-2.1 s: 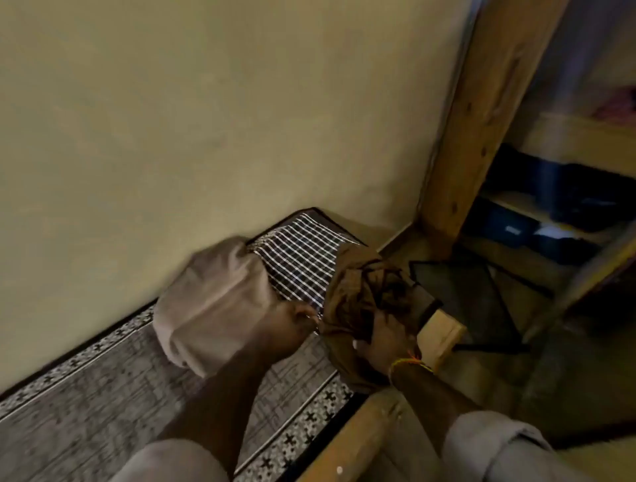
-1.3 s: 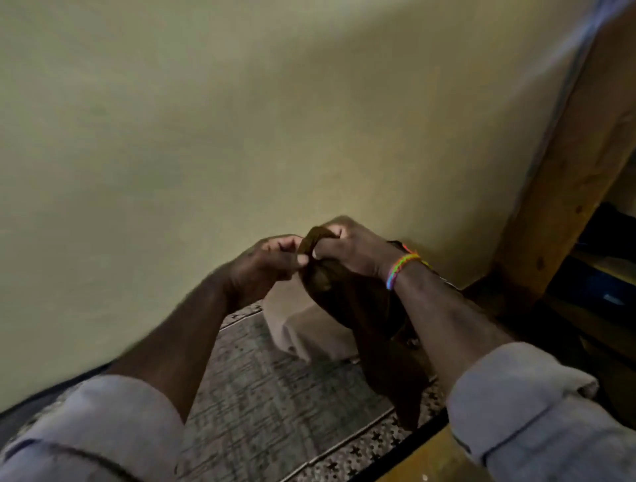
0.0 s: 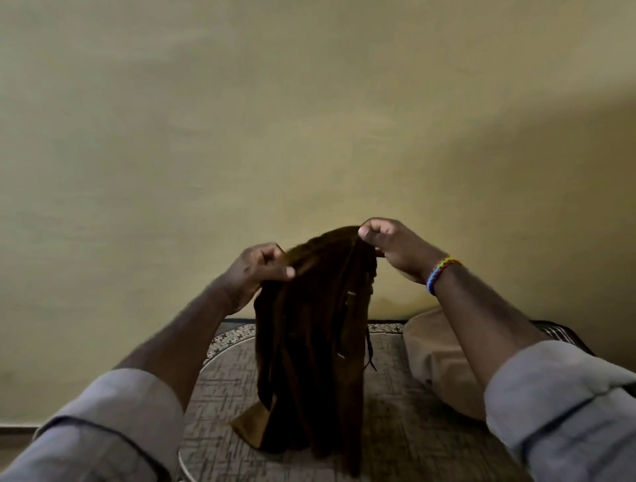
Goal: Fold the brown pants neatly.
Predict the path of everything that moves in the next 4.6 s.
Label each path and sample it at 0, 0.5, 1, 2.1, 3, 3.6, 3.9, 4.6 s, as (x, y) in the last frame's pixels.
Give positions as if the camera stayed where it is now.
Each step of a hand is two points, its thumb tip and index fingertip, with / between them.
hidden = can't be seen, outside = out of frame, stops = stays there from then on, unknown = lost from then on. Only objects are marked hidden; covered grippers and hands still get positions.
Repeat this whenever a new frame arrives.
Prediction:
brown pants: (318, 343) (363, 341) (340, 345) (418, 361) (389, 327) (336, 324) (348, 324) (367, 327)
left hand: (293, 276)/(278, 270) (273, 316)/(273, 295) (248, 263)/(246, 266) (250, 281)/(246, 280) (307, 295)/(302, 287) (327, 253)/(322, 250) (340, 243)/(349, 247) (331, 275)/(333, 264)
right hand: (358, 231)/(359, 241) (424, 216)/(453, 235) (426, 280)/(452, 281) (445, 241)/(444, 236) (464, 199)/(452, 204) (354, 240)/(362, 240) (339, 240)/(345, 259) (384, 230)/(375, 222)

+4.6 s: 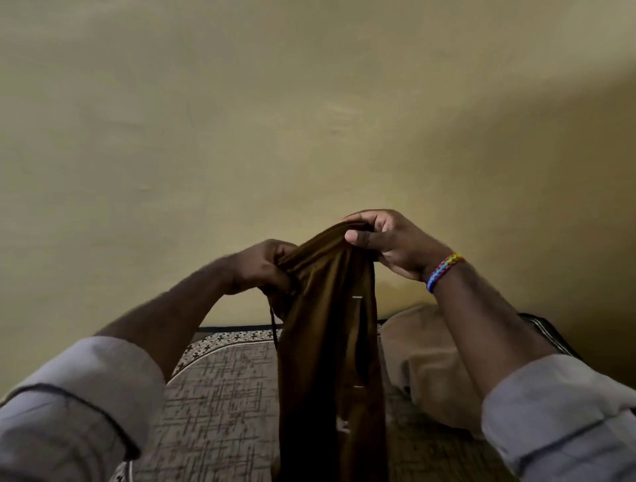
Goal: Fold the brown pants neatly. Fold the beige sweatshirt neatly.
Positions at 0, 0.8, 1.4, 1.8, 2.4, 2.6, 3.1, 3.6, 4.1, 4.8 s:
brown pants: (330, 353) (317, 355) (319, 423) (303, 404) (304, 417) (312, 411) (477, 326) (561, 361) (556, 361) (555, 376)
beige sweatshirt: (429, 366) (429, 366) (429, 366) (429, 366) (429, 366) (429, 366) (429, 366) (429, 366) (462, 348) (347, 331)
left hand: (289, 293)/(292, 278) (279, 382)/(286, 364) (278, 432)/(281, 411) (305, 427)/(287, 402) (275, 415)/(269, 417) (293, 419)/(290, 394) (430, 332)/(417, 301) (520, 371)/(503, 360) (428, 304)/(434, 313) (287, 216)/(287, 225)
right hand: (347, 239)/(338, 230) (348, 365)/(343, 353) (342, 397)/(337, 381) (315, 414)/(325, 389) (335, 416)/(348, 415) (340, 412)/(352, 394) (499, 332)/(497, 312) (576, 360)/(588, 352) (527, 378)/(540, 375) (342, 314)/(345, 311)

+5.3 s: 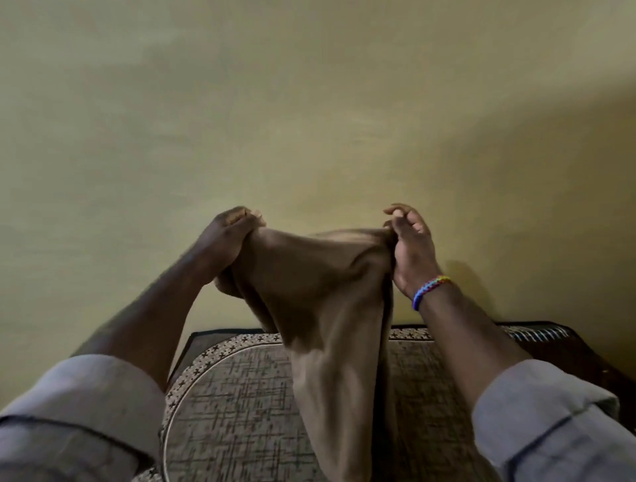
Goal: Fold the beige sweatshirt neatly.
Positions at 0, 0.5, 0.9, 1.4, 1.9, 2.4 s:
beige sweatshirt: (333, 318) (359, 361) (359, 358) (303, 281) (294, 284) (303, 314)
left hand: (258, 214)/(260, 235) (376, 328)/(383, 337) (368, 253)/(370, 252) (264, 92)/(293, 98) (164, 126)/(172, 141) (191, 219)/(170, 207)
right hand: (390, 212)/(387, 211) (410, 208)/(394, 213) (392, 250)/(390, 240) (385, 299)/(366, 288) (393, 270)/(387, 259) (437, 216)/(430, 224)

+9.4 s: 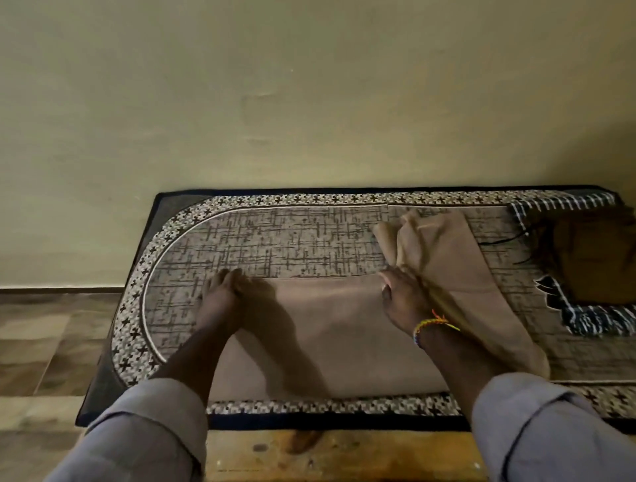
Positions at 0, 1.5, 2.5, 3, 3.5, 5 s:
beige sweatshirt: (343, 333) (338, 326) (352, 324) (366, 329) (370, 345) (390, 337)
left hand: (239, 292)/(239, 275) (244, 297)/(231, 297) (209, 351)/(192, 360) (207, 360)/(200, 366) (240, 345)/(226, 335) (400, 237)/(396, 243)
right hand: (385, 290)/(378, 277) (373, 304)/(376, 301) (467, 327)/(495, 318) (516, 359)/(527, 351) (475, 341)/(475, 322) (445, 244)/(458, 238)

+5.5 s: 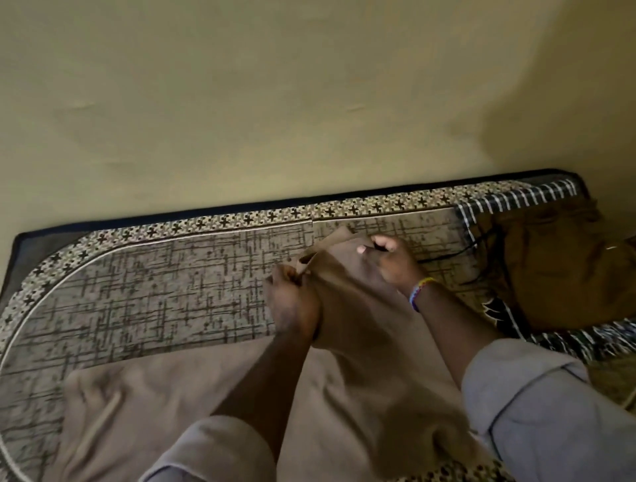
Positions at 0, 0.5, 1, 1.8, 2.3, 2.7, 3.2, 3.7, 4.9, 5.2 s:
beige sweatshirt: (328, 393) (330, 390) (332, 384) (298, 436) (262, 424) (275, 419) (259, 424) (246, 426) (375, 395) (376, 402)
left hand: (303, 276)/(297, 275) (333, 249)/(334, 247) (320, 239)/(315, 237) (364, 394)/(384, 364) (393, 420)/(381, 359) (292, 422)/(277, 383) (115, 402)/(101, 368) (94, 385)/(78, 394) (340, 384)/(332, 360) (375, 420)/(358, 366)
right hand: (355, 249)/(357, 249) (400, 225)/(399, 226) (376, 240)/(375, 238) (459, 378)/(445, 380) (383, 376)/(391, 338) (320, 390)/(326, 346) (224, 417)/(235, 376) (197, 452)/(231, 367) (450, 356)/(446, 354) (373, 380)/(370, 351)

